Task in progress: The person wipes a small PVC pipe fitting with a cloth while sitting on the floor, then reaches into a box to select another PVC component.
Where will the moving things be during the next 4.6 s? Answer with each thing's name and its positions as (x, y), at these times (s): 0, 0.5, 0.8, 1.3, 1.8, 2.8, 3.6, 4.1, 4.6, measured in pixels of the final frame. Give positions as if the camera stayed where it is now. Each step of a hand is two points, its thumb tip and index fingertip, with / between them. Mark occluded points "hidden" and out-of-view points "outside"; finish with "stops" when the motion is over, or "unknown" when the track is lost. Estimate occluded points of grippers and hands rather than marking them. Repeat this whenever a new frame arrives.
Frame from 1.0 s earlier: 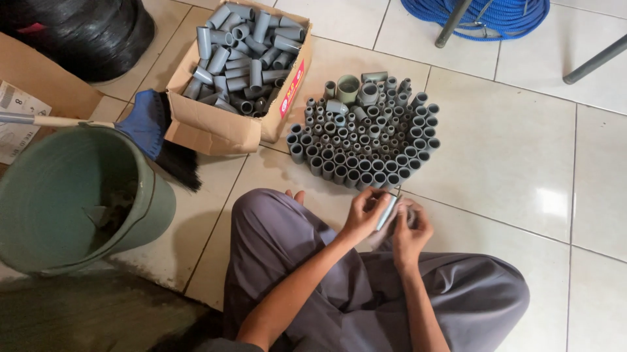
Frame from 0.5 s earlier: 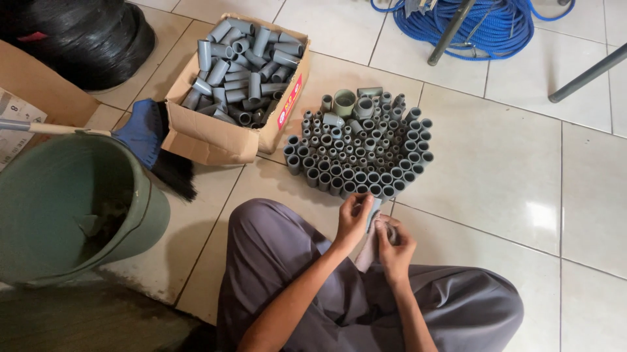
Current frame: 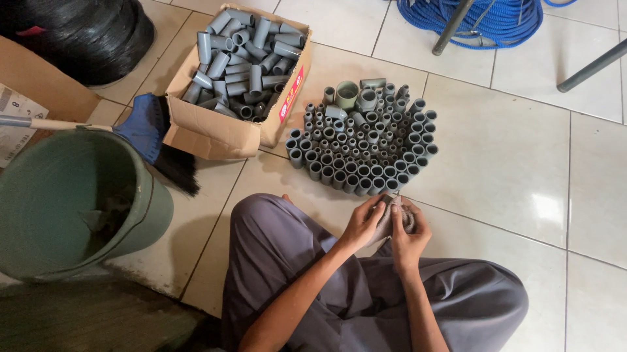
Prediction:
grayish-pink wiping cloth: (394, 222) (391, 226) (392, 231) (393, 229) (389, 234) (395, 231) (392, 230) (401, 225) (390, 235)
left hand: (383, 200)/(388, 195) (392, 214)/(384, 193) (390, 212)/(390, 190) (390, 212)/(388, 187) (381, 206)/(380, 189) (394, 213)/(388, 197) (390, 212)/(384, 194) (390, 207)/(389, 194) (382, 204)/(378, 191)
right hand: (390, 205)/(396, 200) (395, 206)/(394, 206) (399, 207)/(400, 208) (398, 207)/(400, 209) (386, 213)/(389, 212) (399, 208)/(401, 207) (395, 206)/(396, 205) (407, 199)/(408, 194) (383, 213)/(388, 209)

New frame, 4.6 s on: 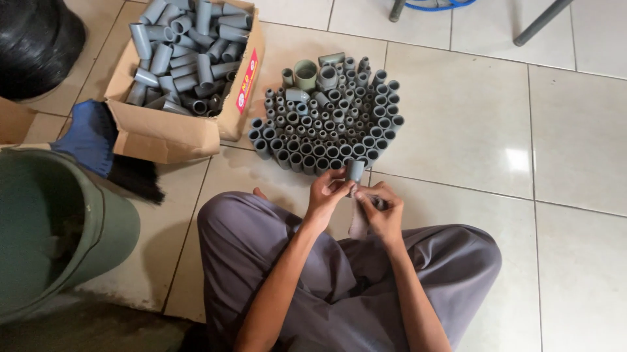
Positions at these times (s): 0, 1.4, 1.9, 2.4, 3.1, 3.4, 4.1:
small gray PVC pipe fitting: (354, 177) (367, 189) (364, 182) (366, 182) (363, 178) stops
grayish-pink wiping cloth: (362, 214) (385, 193) (370, 207) (371, 203) (368, 202) (367, 210) (366, 199)
left hand: (353, 183)/(347, 171) (368, 194)/(365, 170) (362, 190)/(360, 166) (362, 186)/(367, 169) (356, 179)/(361, 167) (356, 184)/(352, 167) (361, 186)/(353, 162)
right hand: (353, 192)/(357, 188) (378, 175)/(379, 174) (367, 185)/(370, 189) (373, 180)/(374, 183) (367, 181)/(369, 182) (364, 186)/(367, 189) (368, 175)/(371, 174)

